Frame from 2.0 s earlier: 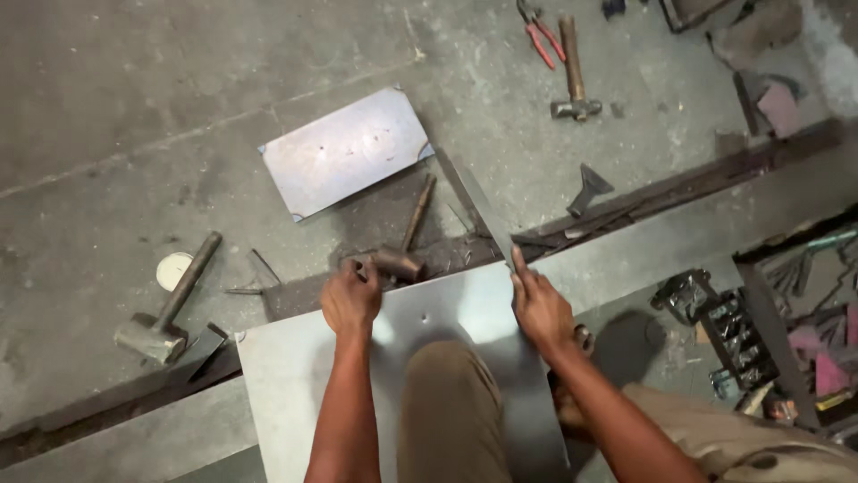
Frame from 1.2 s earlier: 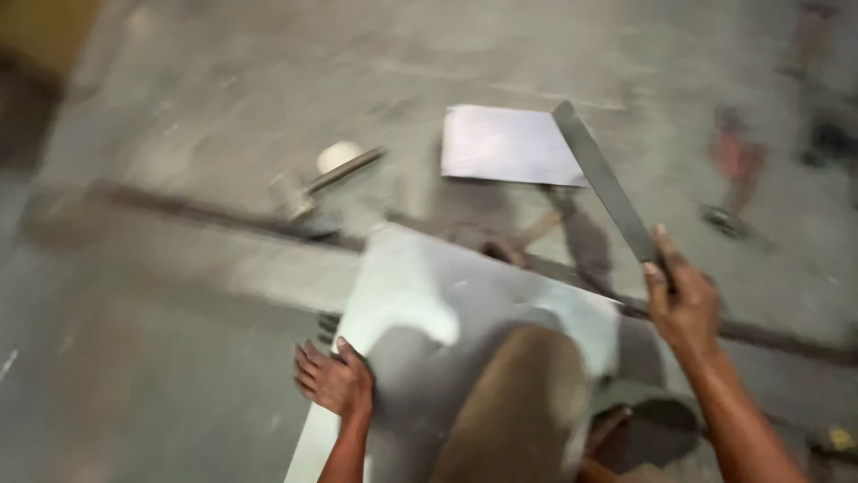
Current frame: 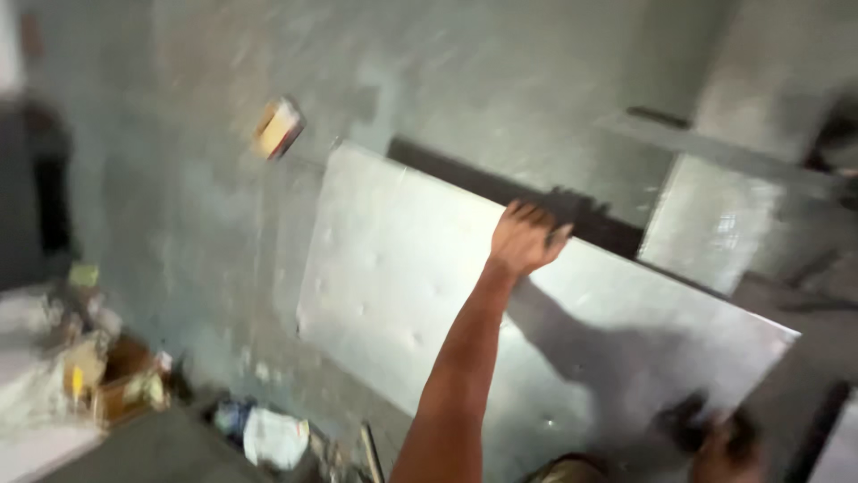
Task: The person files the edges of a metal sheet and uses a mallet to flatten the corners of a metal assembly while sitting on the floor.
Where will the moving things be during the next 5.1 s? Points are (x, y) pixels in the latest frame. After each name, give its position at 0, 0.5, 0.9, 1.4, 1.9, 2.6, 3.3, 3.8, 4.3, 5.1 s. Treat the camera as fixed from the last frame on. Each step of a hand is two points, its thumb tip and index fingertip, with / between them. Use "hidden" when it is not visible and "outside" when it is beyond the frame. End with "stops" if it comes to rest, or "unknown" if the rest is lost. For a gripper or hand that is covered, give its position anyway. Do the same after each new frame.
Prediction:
large dimpled metal panel: (523, 335) (517, 337) (425, 374) (436, 339) (442, 300) (426, 369) (386, 419) (451, 393) (455, 363) (453, 317)
small flat steel chisel: (829, 347) (829, 347) (829, 347) (829, 347) (816, 318) (674, 455) (569, 434) (585, 435) (583, 439) hidden
small dark steel chisel: outside outside outside outside outside outside outside outside outside (707, 264)
left hand: (571, 229)/(548, 226) (557, 223)/(537, 224) (512, 406)/(515, 368) (483, 418)/(494, 403) (485, 405)/(494, 394) (491, 443)/(493, 403) (414, 436)/(466, 411) (511, 457)/(506, 423) (499, 440)/(500, 416) (483, 401)/(487, 391)
right hand: (733, 405)/(740, 400) (664, 412)/(678, 403) (634, 411)/(679, 398) (774, 447)/(812, 435) (825, 323)/(837, 296) (690, 475)/(698, 458) (589, 464)/(596, 451) (596, 473)/(602, 459) (666, 482)/(662, 460) (694, 255)/(721, 240)

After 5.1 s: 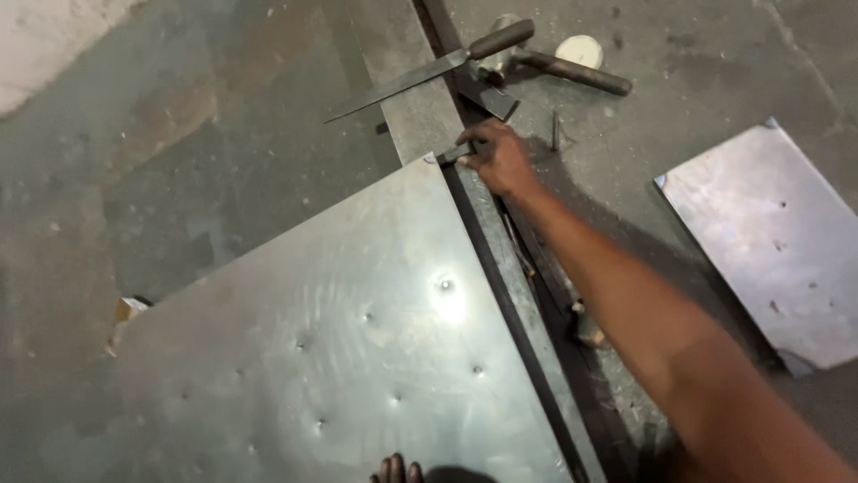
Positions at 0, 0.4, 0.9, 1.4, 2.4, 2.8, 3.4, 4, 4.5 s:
large dimpled metal panel: (328, 369) (313, 370) (283, 402) (282, 400) (282, 399) (278, 396) (281, 396) (282, 393) (288, 393)
brown wooden mallet: (587, 326) (587, 326) (625, 287) outside (659, 221) (556, 202) (657, 120) outside (657, 305)
left hand: (422, 454)/(414, 434) (417, 396)/(397, 359) (447, 300)/(417, 264) (449, 298)/(418, 262) (452, 296)/(418, 262) (453, 298)/(419, 265) (451, 296)/(419, 263) (451, 297)/(419, 263) (468, 386)/(437, 338)
right hand: (461, 167)/(464, 144) (629, 237)/(638, 192) (659, 337)/(670, 322) outside/(825, 458) (656, 360)/(660, 322) (572, 306)/(583, 286) (644, 304)/(639, 298) (787, 452)/(768, 454) (692, 379)/(706, 353)

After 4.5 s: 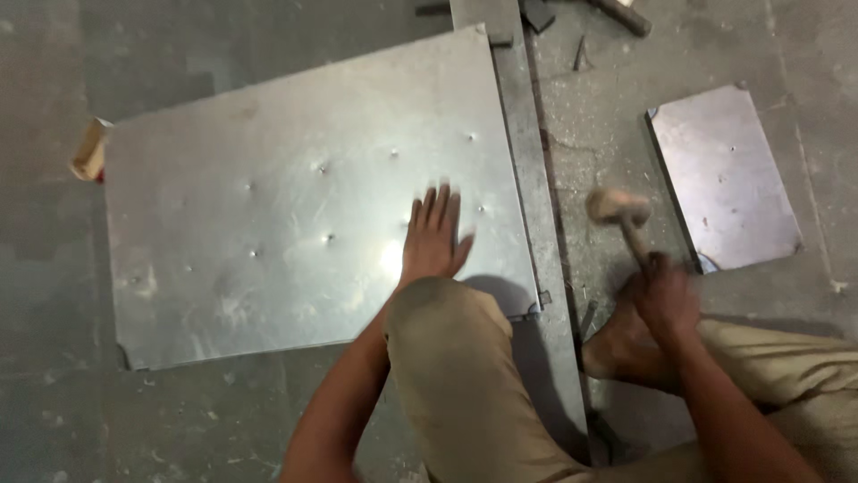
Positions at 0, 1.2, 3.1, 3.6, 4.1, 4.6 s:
large dimpled metal panel: (308, 204) (237, 168) outside outside outside (238, 167)
brown wooden mallet: (625, 219) (621, 239) stops
left hand: (473, 233)/(454, 188) (272, 238)/(289, 161) outside (187, 93)/(202, 60) (174, 27)/outside (221, 217)/(217, 214)
right hand: (640, 273)/(653, 259) (559, 268)/(561, 232) unknown

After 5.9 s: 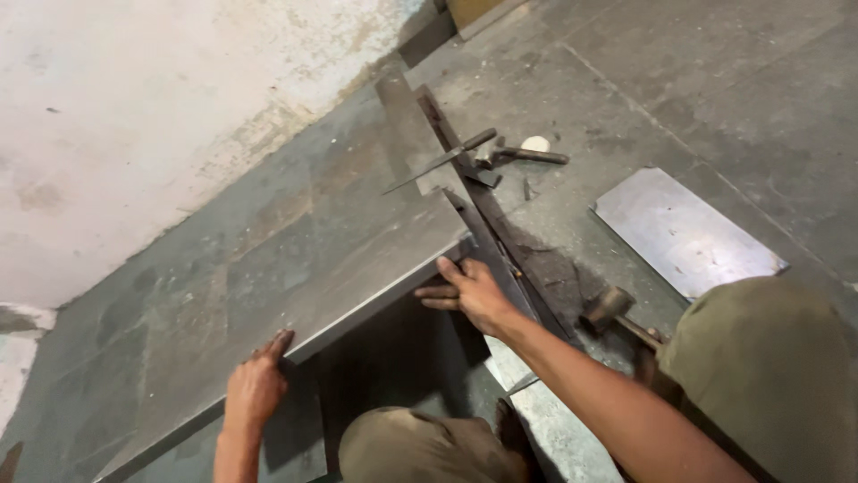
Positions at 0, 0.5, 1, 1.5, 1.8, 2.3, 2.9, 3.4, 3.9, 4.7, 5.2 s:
large dimpled metal panel: (308, 315) (366, 353) (372, 351) (369, 344) (357, 340) (353, 344) (347, 346) (347, 347) (349, 346) (363, 350) (384, 331)
brown wooden mallet: (617, 315) (617, 315) (617, 315) (611, 314) (588, 281) (664, 216) (679, 230) (671, 245) (585, 224) (629, 309) (629, 309)
small flat steel chisel: (523, 384) (531, 382) (540, 380) (536, 367) stops
left hand: (273, 379)/(288, 332) (373, 429)/(356, 394) (404, 426)/(381, 394) (428, 341)/(413, 323) (459, 284)/(430, 268) (460, 291)/(433, 274) (463, 288)/(435, 271) (464, 288)/(437, 272) (459, 286)/(432, 269) (354, 456)/(369, 458) (388, 410)/(414, 424)
right hand: (445, 258)/(454, 265) (501, 366)/(527, 376) (533, 416)/(542, 425) (627, 338)/(646, 321) (603, 322)/(623, 327) (636, 332)/(647, 321) (649, 264)/(650, 278) (621, 309)/(622, 296) (572, 312)/(584, 305) (521, 319)/(534, 293) (523, 298)/(539, 292)

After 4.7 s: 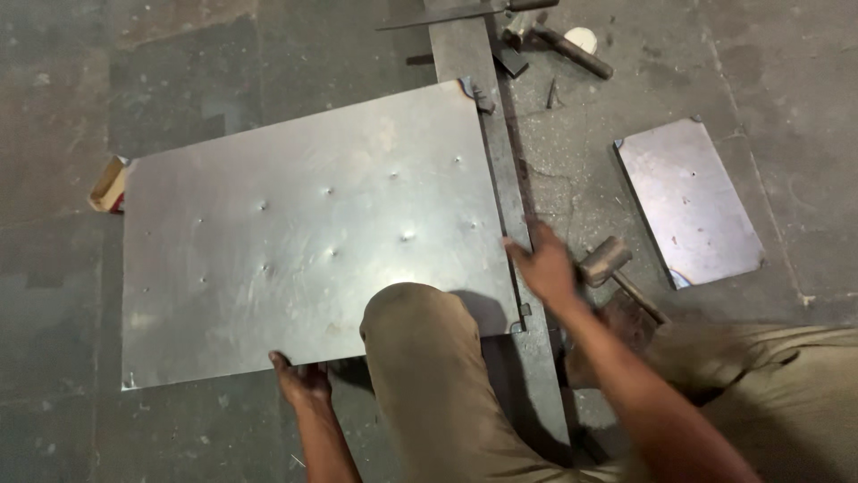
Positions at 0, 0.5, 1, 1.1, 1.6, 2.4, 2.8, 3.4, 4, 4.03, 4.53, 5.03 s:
large dimpled metal panel: (315, 231) (350, 216) (349, 202) (351, 200) (354, 217) (353, 193) (339, 201) (351, 197) stops
long flat file with handle: (469, 12) (469, 12) (469, 12) (469, 12) (469, 12) (462, 41) (512, 60) (503, 110) (509, 114) (515, 131) (517, 139) (520, 131)
left hand: (281, 343)/(295, 343) (333, 305)/(357, 323) (324, 348)/(350, 359) (324, 349)/(350, 361) (348, 337)/(336, 365) (472, 117)/(435, 99) (472, 148)/(439, 126) (478, 63)/(452, 37) (491, 65)/(461, 36) (500, 74)/(468, 46) (505, 91)/(468, 64) (510, 62)/(472, 39)
right hand: (513, 247)/(534, 222) (526, 226)/(538, 222) (524, 202)/(534, 202) (522, 202)/(532, 201) (528, 237)/(539, 238) (497, 55)/(500, 34) (540, 103)/(547, 72) (528, 154)/(528, 125) (542, 160)/(539, 133) (548, 172)/(544, 146) (547, 178)/(547, 149) (548, 172)/(544, 137)

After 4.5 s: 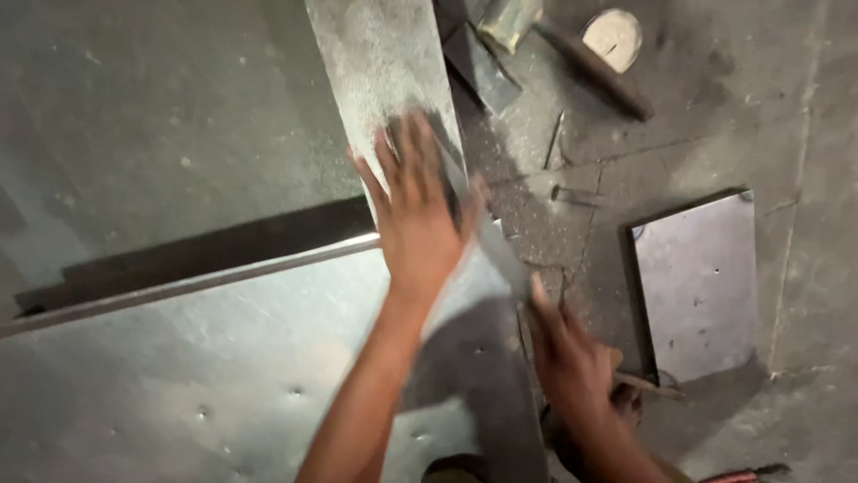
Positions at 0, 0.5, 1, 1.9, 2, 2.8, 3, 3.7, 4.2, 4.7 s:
large dimpled metal panel: (268, 382) (268, 382) (268, 382) (268, 382) (268, 382) (268, 382) (268, 382) (268, 382) (272, 407) (275, 405)
long flat file with handle: (499, 248) (504, 250) (506, 267) (461, 231) (490, 268) (474, 174) (541, 326) (488, 203) (601, 322) (590, 364)
left hand: (483, 197)/(418, 142) (496, 182)/(422, 118) (491, 215)/(426, 154) unknown
right hand: (539, 326)/(543, 292) (543, 331)/(542, 286) (551, 345)/(549, 311) (512, 288)/(513, 265) (543, 336)/(546, 314) (532, 274)/(529, 227) (579, 376)/(573, 329) (533, 294)/(532, 247) (612, 405)/(615, 341) (593, 427)/(578, 332)

